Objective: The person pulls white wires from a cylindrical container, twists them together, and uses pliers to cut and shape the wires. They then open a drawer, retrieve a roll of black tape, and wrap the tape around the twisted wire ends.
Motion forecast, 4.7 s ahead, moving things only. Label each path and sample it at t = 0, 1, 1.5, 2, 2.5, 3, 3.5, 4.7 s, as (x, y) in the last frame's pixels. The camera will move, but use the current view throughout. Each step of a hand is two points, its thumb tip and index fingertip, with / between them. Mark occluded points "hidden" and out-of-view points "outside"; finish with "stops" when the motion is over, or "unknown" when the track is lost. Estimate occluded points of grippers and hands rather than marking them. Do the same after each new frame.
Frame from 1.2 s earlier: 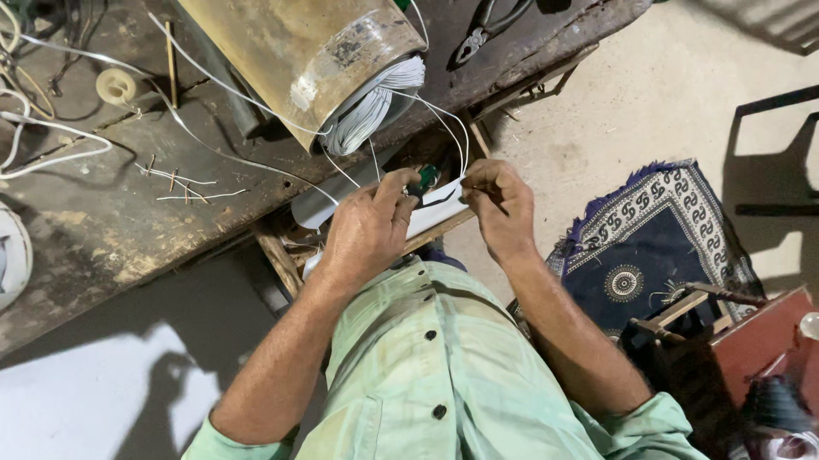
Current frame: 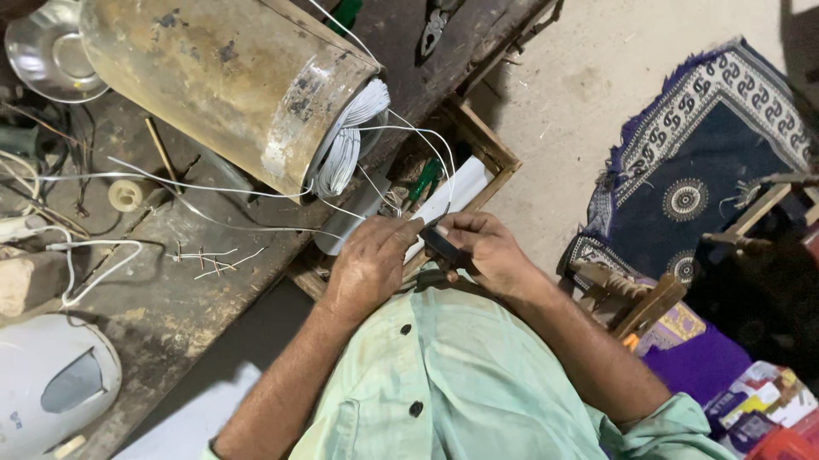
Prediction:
roll of black tape: (444, 247) (436, 240) (430, 245) (412, 215) (437, 243) (429, 216) (434, 247) (456, 236)
twisted pair of white wires: (439, 144) (434, 142) (434, 144) (423, 149) (425, 157) (420, 150) (426, 155) (432, 155)
left hand: (403, 243)/(417, 221) (410, 234)/(405, 233) (407, 245)/(409, 219) (407, 243)/(401, 250) (410, 240)/(406, 233) (402, 246)/(398, 254) (411, 239)/(409, 232) (420, 238)/(424, 227)
right hand: (444, 229)/(430, 232) (431, 229)/(418, 223) (455, 250)/(424, 234) (398, 208)/(395, 196) (424, 227)/(415, 228) (408, 220)/(410, 201) (425, 227)/(420, 231) (454, 219)/(441, 232)

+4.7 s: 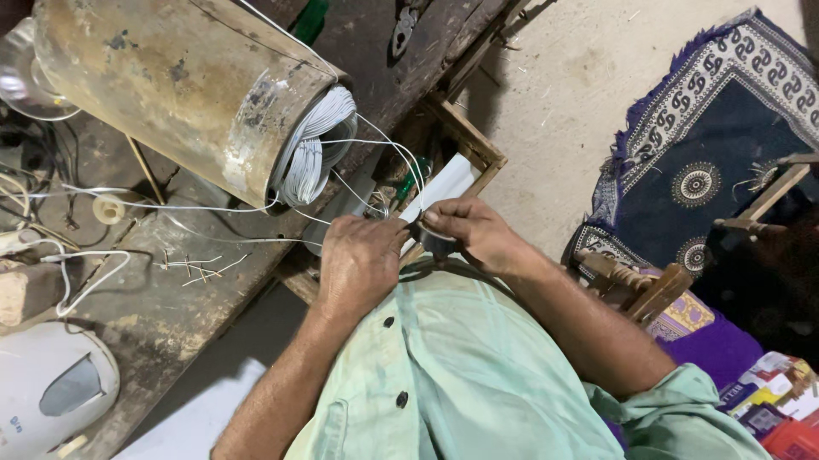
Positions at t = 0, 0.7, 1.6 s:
roll of black tape: (436, 235) (413, 227) (402, 208)
left hand: (399, 238)/(402, 227) (397, 237)/(393, 237) (392, 241)/(389, 251)
right hand: (434, 217)/(422, 231) (408, 226)/(389, 216) (390, 208)/(387, 193)

